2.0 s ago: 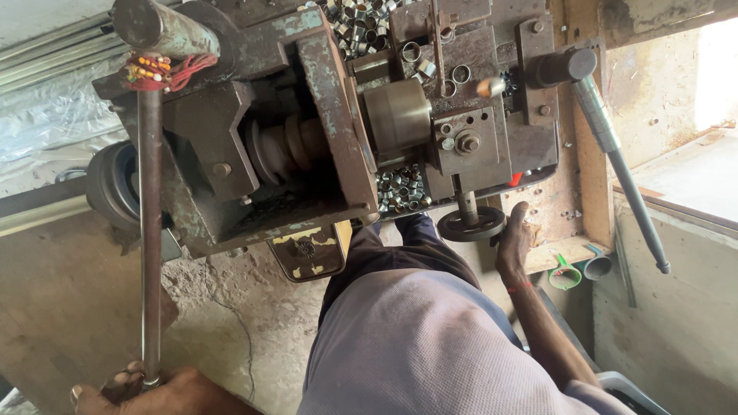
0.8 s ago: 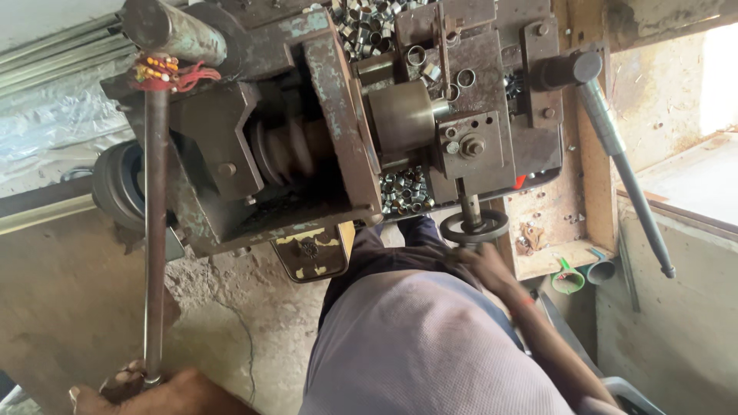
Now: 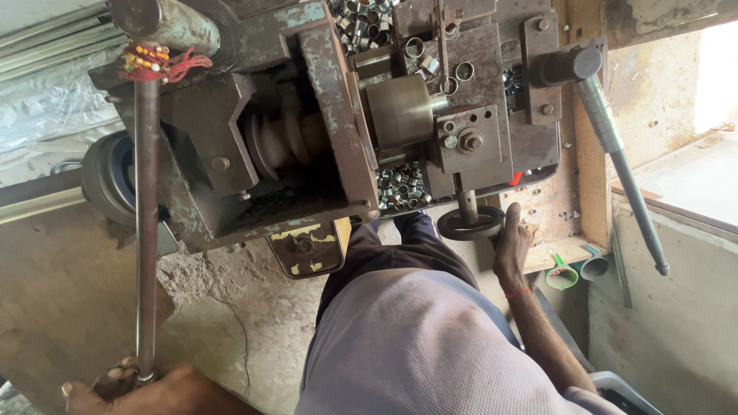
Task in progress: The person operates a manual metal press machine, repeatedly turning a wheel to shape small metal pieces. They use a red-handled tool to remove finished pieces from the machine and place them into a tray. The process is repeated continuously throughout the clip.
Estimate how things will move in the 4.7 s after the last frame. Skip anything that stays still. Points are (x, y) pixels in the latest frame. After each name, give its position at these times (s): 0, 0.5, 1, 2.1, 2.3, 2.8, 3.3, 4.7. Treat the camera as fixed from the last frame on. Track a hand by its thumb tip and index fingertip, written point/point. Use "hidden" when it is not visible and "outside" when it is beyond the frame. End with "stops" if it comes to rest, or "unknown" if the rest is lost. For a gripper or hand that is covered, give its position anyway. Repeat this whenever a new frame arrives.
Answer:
left hand: (78, 396)/(84, 374) (119, 383)/(85, 391) (101, 381)/(78, 381) (71, 387)/(99, 382) (69, 387)/(102, 383) (107, 376)/(95, 387) (128, 366)/(95, 380) (125, 376)/(89, 383)
right hand: (519, 206)/(492, 234) (515, 214)/(492, 241) (495, 237)/(488, 239) (471, 236)/(463, 243) (518, 210)/(487, 216) (526, 202)/(501, 235) (447, 235)/(445, 239) (472, 231)/(464, 239)

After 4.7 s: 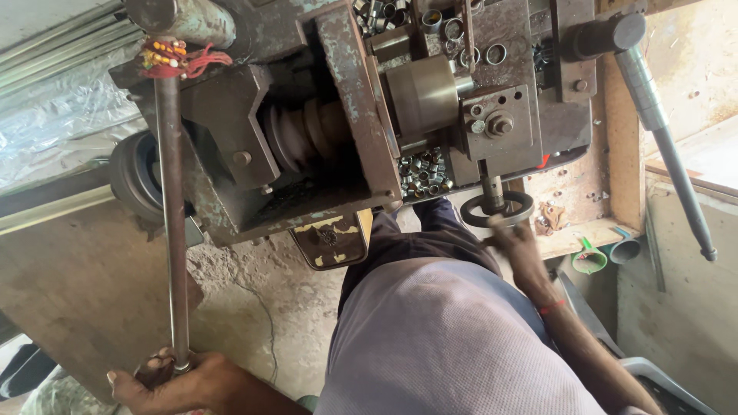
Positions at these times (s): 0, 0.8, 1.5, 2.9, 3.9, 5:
right hand: (493, 220)/(485, 228) (554, 191)/(517, 213) (511, 217)/(503, 213) (548, 198)/(514, 209) (466, 221)/(465, 218) (494, 217)/(493, 212)

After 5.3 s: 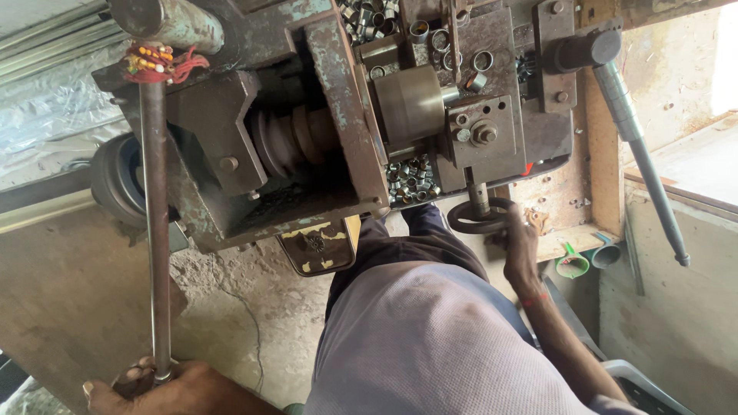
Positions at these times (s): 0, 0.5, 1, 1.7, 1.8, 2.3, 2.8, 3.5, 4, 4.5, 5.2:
left hand: (139, 377)/(94, 388) (133, 366)/(103, 371) (131, 374)/(95, 385) (147, 376)/(110, 387) (141, 375)/(104, 386) (131, 378)/(95, 389) (129, 378)/(93, 386) (135, 371)/(98, 386) (141, 368)/(101, 386) (147, 380)/(108, 390) (142, 383)/(97, 391)
right hand: (507, 211)/(489, 221) (540, 195)/(511, 228) (487, 220)/(479, 234) (476, 223)/(468, 214) (481, 221)/(471, 215) (473, 222)/(474, 212) (533, 199)/(499, 213) (507, 214)/(492, 236) (489, 233)/(481, 237) (459, 232)/(458, 231) (527, 206)/(499, 213)

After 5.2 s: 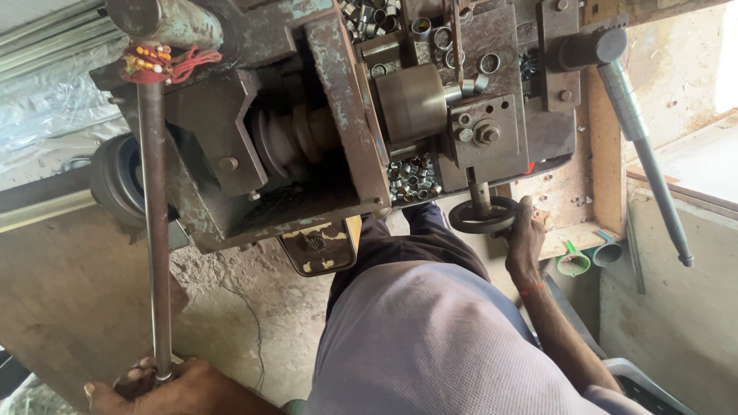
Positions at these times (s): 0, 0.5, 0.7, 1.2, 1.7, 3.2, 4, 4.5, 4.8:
left hand: (141, 381)/(95, 390) (139, 375)/(95, 386) (139, 381)/(98, 388) (135, 389)/(95, 391) (140, 381)/(99, 388) (132, 376)/(94, 389) (149, 372)/(109, 386) (134, 383)/(95, 392) (127, 374)/(92, 388)
right hand: (529, 203)/(501, 210) (542, 193)/(509, 219) (519, 205)/(501, 228) (501, 232)/(491, 233) (465, 230)/(464, 222) (498, 217)/(489, 232) (478, 217)/(475, 208) (478, 221)/(473, 217) (517, 211)/(495, 225)

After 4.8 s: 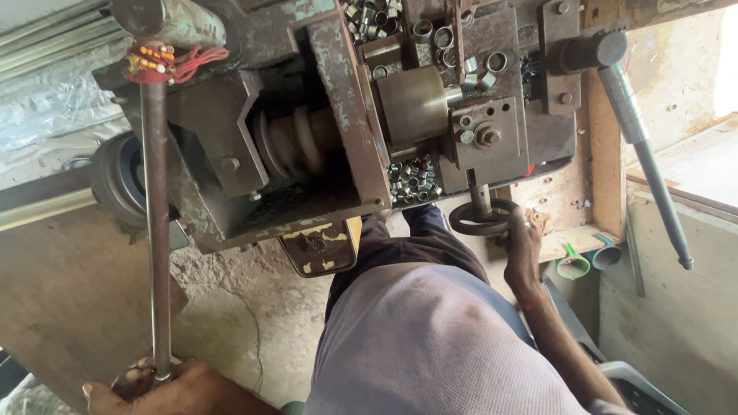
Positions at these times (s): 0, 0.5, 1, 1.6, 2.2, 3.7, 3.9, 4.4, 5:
left hand: (127, 374)/(92, 388) (134, 367)/(95, 384) (136, 362)/(101, 378) (148, 374)/(106, 390) (144, 376)/(95, 386) (136, 376)/(94, 390) (146, 372)/(105, 389) (129, 373)/(94, 389) (125, 367)/(96, 372)
right hand: (518, 211)/(495, 225) (542, 195)/(514, 222) (462, 229)/(461, 229) (471, 218)/(466, 209) (480, 219)/(477, 215) (502, 230)/(493, 235) (461, 237)/(455, 228) (488, 234)/(483, 230) (535, 200)/(502, 213)

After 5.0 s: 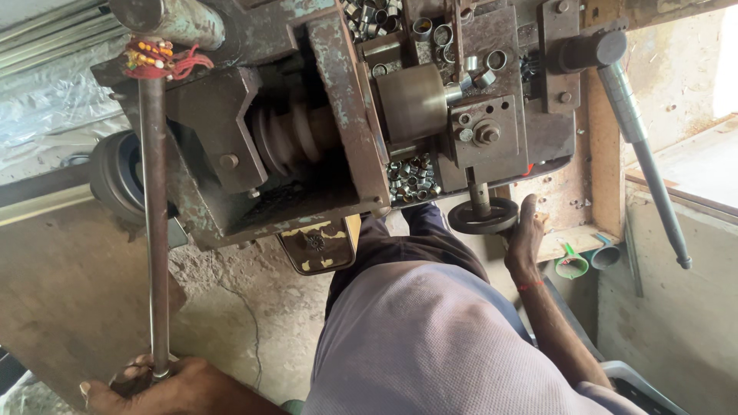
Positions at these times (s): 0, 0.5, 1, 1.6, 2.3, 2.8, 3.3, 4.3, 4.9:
left hand: (124, 363)/(94, 366) (134, 376)/(101, 382) (126, 372)/(87, 388) (136, 367)/(101, 376) (125, 381)/(86, 387) (129, 380)/(91, 387) (125, 362)/(92, 374) (128, 381)/(89, 386) (132, 374)/(99, 378)
right hand: (535, 199)/(501, 212) (534, 195)/(506, 220) (496, 215)/(489, 213) (459, 226)/(462, 228) (531, 204)/(497, 209) (538, 192)/(499, 210) (473, 215)/(472, 209) (486, 218)/(483, 212) (537, 194)/(503, 217)

